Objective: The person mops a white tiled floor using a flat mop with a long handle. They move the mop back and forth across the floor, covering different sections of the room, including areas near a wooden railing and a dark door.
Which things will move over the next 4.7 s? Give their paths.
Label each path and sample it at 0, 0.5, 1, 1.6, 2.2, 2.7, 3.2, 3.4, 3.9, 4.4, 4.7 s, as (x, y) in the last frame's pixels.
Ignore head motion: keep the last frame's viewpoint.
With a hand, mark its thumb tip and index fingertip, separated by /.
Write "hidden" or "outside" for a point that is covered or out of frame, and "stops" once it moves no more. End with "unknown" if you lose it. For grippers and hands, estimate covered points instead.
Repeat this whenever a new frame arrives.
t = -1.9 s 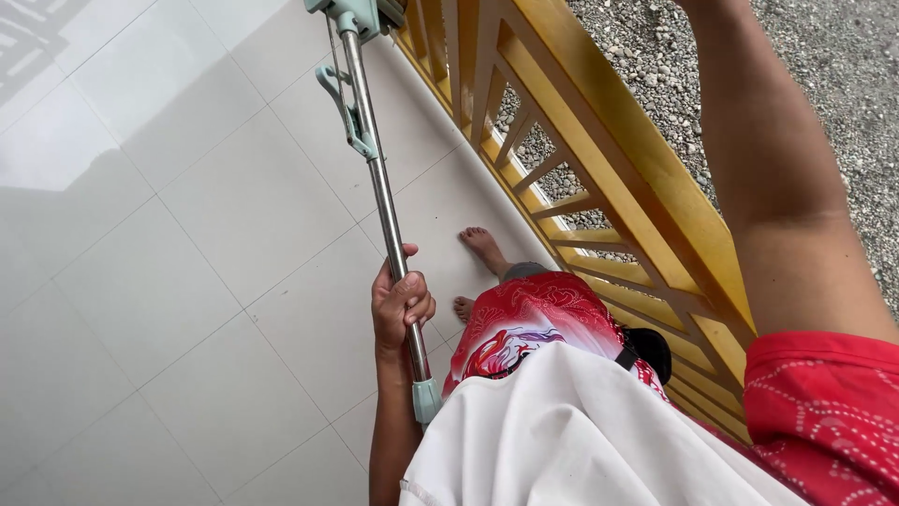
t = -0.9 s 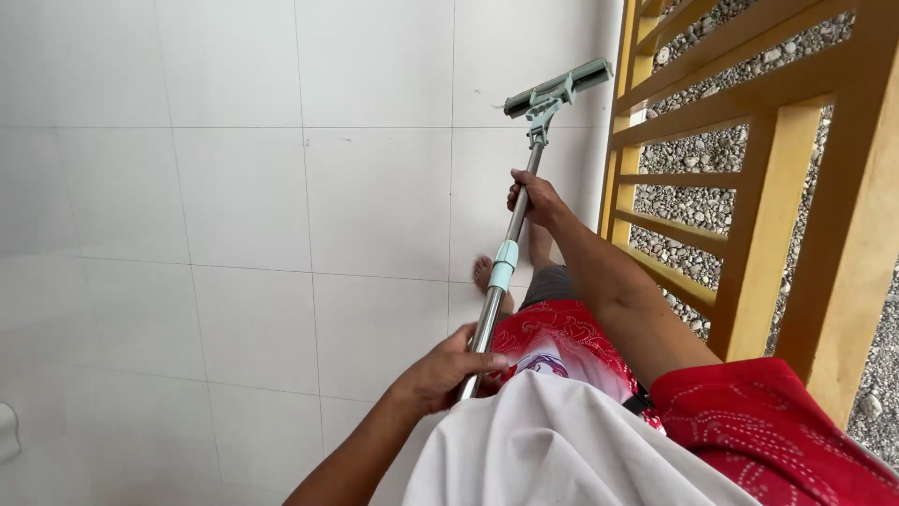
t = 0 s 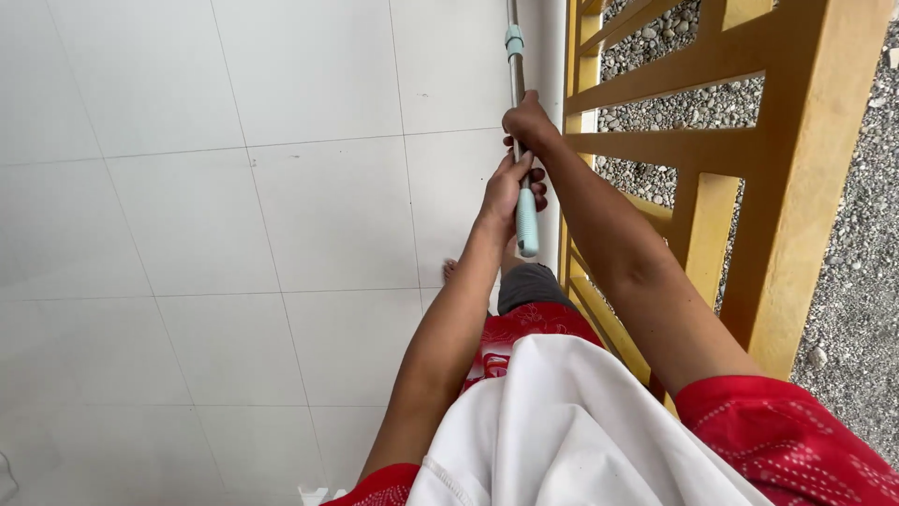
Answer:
mint-green sponge mop with metal handle: (514, 45) (528, 116) (505, 271) (505, 268) (516, 260) (493, 320) (430, 144) (405, 83) (417, 171) (400, 242) (394, 324)
left hand: (529, 160)/(530, 154) (560, 234)/(556, 240) (536, 384)/(535, 396) (544, 396)/(535, 400) (539, 404)/(535, 397) (510, 454)/(508, 452) (453, 262)/(443, 258) (414, 188)/(419, 185) (398, 205)/(399, 197) (406, 343)/(415, 349) (397, 417)/(405, 426)
right hand: (515, 126)/(525, 96) (537, 148)/(542, 104) (514, 279)/(524, 236) (507, 262)/(519, 232) (511, 287)/(528, 253) (493, 311)/(506, 289) (435, 160)/(454, 128) (411, 124)/(418, 84) (425, 138)/(425, 137) (415, 272)/(428, 233) (412, 345)/(425, 302)

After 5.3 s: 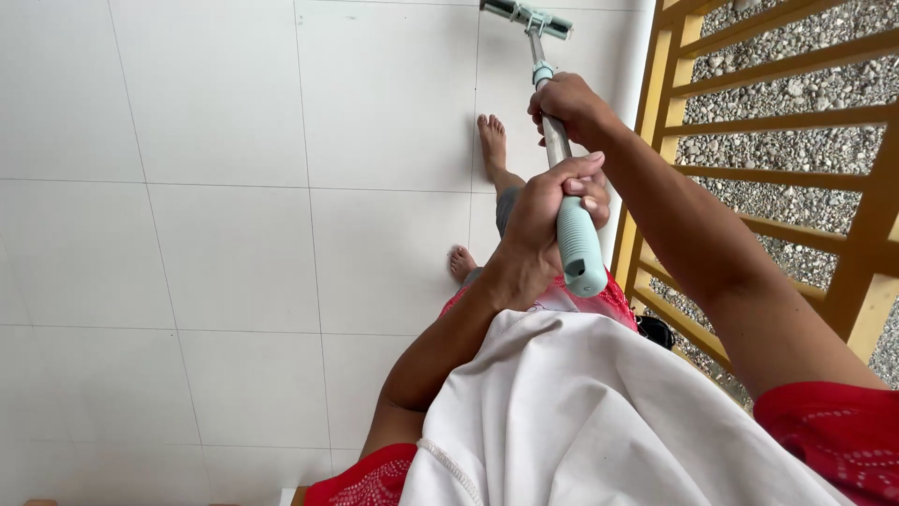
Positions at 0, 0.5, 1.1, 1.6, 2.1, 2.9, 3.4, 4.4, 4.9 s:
mint-green sponge mop with metal handle: (542, 74) outside outside outside outside (491, 58) (463, 153) outside outside
left hand: (600, 156)/(583, 172) outside outside outside outside (510, 151)/(523, 161) (518, 218)/(509, 229) outside outside
right hand: (538, 108)/(540, 101) outside outside outside outside (501, 124)/(517, 99) (478, 189)/(487, 192) outside outside

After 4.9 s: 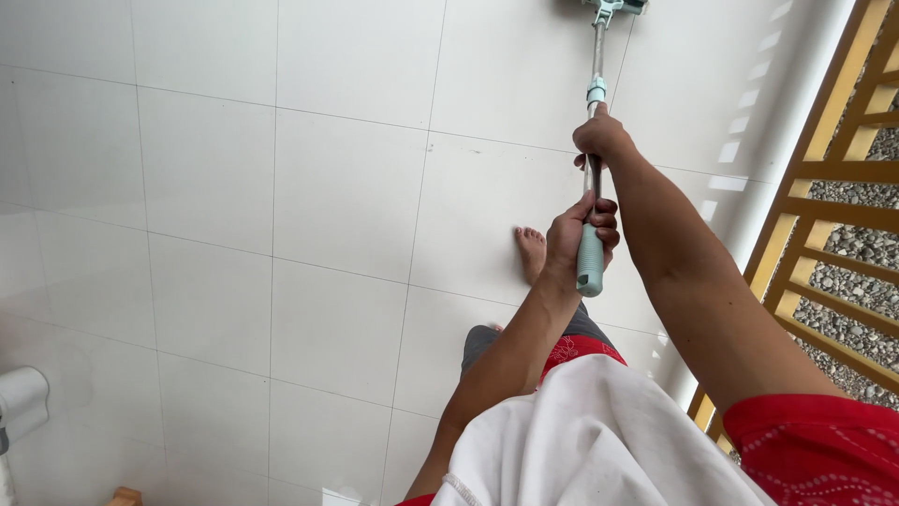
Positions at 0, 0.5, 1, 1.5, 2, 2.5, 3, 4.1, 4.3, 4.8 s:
mint-green sponge mop with metal handle: (597, 91) (536, 239) (522, 328) (521, 393) (507, 395) (444, 263) (433, 231) (424, 410) (422, 415) (384, 352)
left hand: (588, 197)/(599, 202) (543, 338)/(552, 348) (531, 428)/(538, 437) (516, 495)/outside (521, 502)/outside (456, 365)/(449, 369) (427, 320)/(432, 331) (418, 493)/outside (426, 505)/outside (383, 443)/(382, 444)
right hand: (583, 145)/(604, 114) (539, 277)/(562, 240) (527, 359)/(551, 321) (515, 418)/(536, 376) (505, 383)/(515, 359) (456, 277)/(461, 263) (447, 265)/(462, 232) (432, 427)/(457, 391) (432, 422)/(451, 393) (400, 343)/(409, 326)

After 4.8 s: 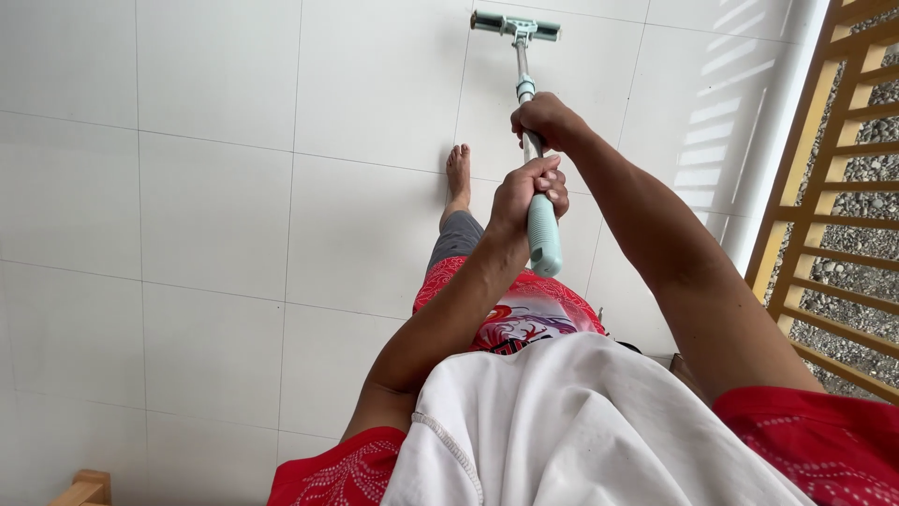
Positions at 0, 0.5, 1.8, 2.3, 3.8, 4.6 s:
mint-green sponge mop with metal handle: (525, 89) outside (462, 120) (453, 189) (413, 201) (423, 63)
left hand: (555, 154)/(548, 165) (486, 11)/(489, 25) (463, 200)/(477, 211) (447, 262)/(460, 275) (424, 264)/(413, 275) (422, 143)/(428, 143)
right hand: (517, 122)/(521, 111) (478, 7)/outside (466, 172)/(487, 142) (452, 232)/(470, 196) (428, 219)/(427, 215) (424, 118)/(444, 97)

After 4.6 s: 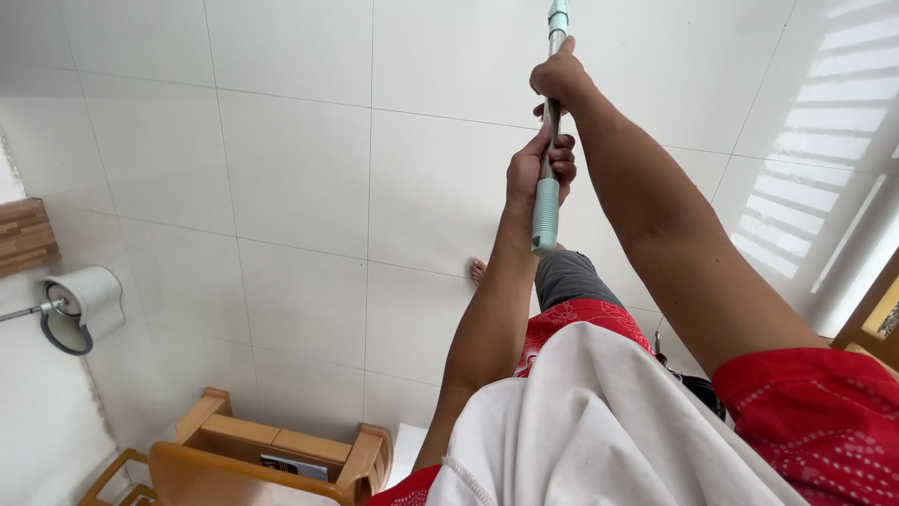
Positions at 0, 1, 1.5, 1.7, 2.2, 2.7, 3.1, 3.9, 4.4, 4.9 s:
mint-green sponge mop with metal handle: (559, 18) (312, 109) (69, 82) outside outside outside outside outside outside outside
left hand: (553, 125)/(559, 125) (314, 201)/(314, 211) (116, 159)/(123, 170) (48, 142)/(56, 152) outside outside outside outside outside outside
right hand: (547, 85)/(571, 56) (337, 128)/(340, 125) (126, 116)/(125, 116) (52, 110)/(48, 110) outside outside outside outside outside outside

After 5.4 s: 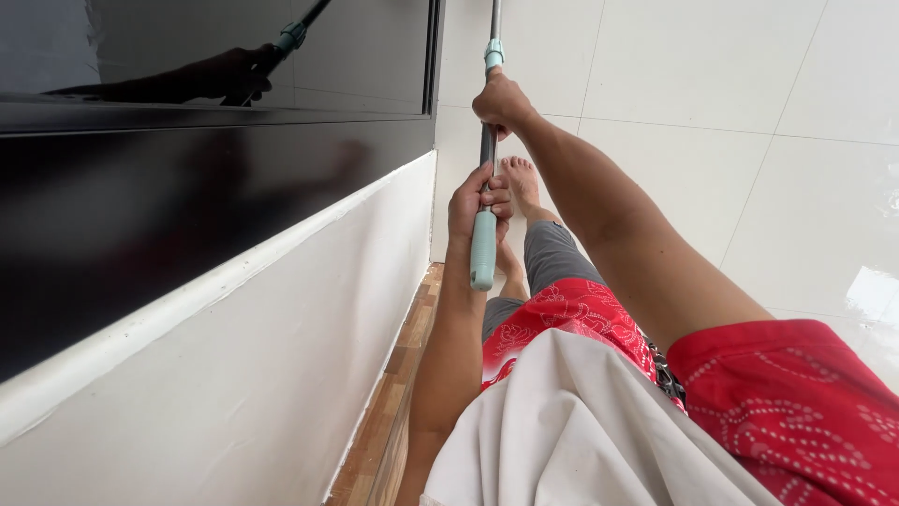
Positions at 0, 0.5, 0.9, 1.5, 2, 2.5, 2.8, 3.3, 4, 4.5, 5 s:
mint-green sponge mop with metal handle: (494, 55) (472, 184) (500, 166) outside outside (517, 177) (550, 185) outside outside (627, 68) (599, 208)
left hand: (488, 166)/(493, 181) (463, 292)/(471, 302) (509, 279)/(503, 280) (563, 25)/(566, 20) (513, 100)/(504, 89) (525, 270)/(530, 283) (584, 266)/(576, 276) (647, 54)/(658, 65) (646, 31)/(653, 41) (632, 174)/(644, 181) (610, 301)/(625, 311)
right hand: (494, 106)/(498, 73) (471, 230)/(480, 195) (487, 193)/(506, 155) outside (514, 45)/(533, 2) (512, 206)/(512, 192) (536, 198)/(536, 185) outside outside (619, 120)/(628, 74) (590, 236)/(597, 199)

